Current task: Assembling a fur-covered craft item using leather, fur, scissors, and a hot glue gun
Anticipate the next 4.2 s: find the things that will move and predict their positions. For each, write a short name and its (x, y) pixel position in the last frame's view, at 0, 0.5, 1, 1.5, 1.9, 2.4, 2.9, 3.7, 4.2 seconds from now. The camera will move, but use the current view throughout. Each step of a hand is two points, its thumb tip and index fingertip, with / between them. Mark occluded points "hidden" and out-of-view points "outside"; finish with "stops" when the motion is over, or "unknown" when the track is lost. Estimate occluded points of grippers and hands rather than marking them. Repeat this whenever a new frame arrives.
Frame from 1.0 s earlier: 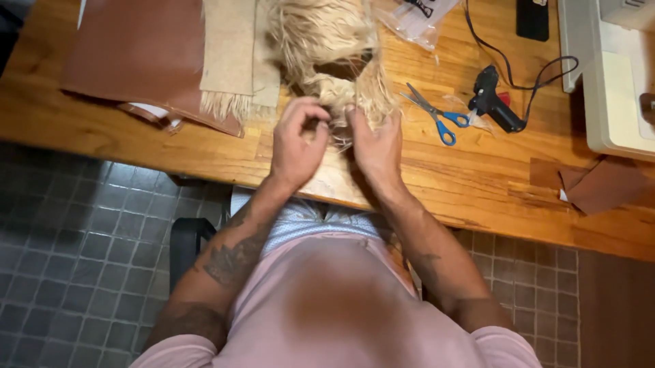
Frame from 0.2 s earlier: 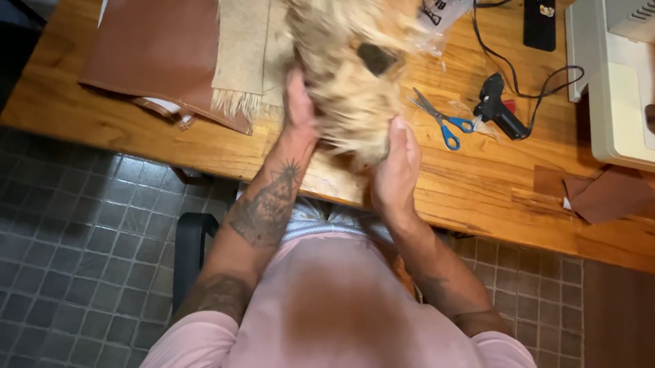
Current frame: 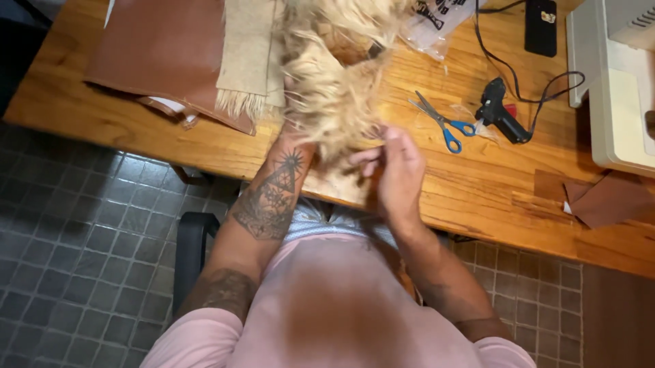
shaggy blond fur mask: (333, 70) (326, 58) (328, 48) (325, 52) (318, 53) (323, 55) (317, 59) (307, 62) (319, 60)
left hand: (307, 61)/(331, 52) (296, 76)/(319, 68) (268, 99)/(291, 92) (263, 110)/(286, 103) (259, 114)/(283, 106) (252, 114)/(278, 105) (252, 123)/(279, 113) (246, 112)/(275, 103) (245, 114)/(276, 105)
right hand: (390, 130)/(373, 125) (359, 117)/(369, 76) (355, 137)/(337, 76) (335, 124)/(330, 90) (362, 138)/(352, 120) (330, 120)/(326, 103) (347, 110)/(346, 87) (351, 95)/(349, 86) (394, 62)/(398, 53)

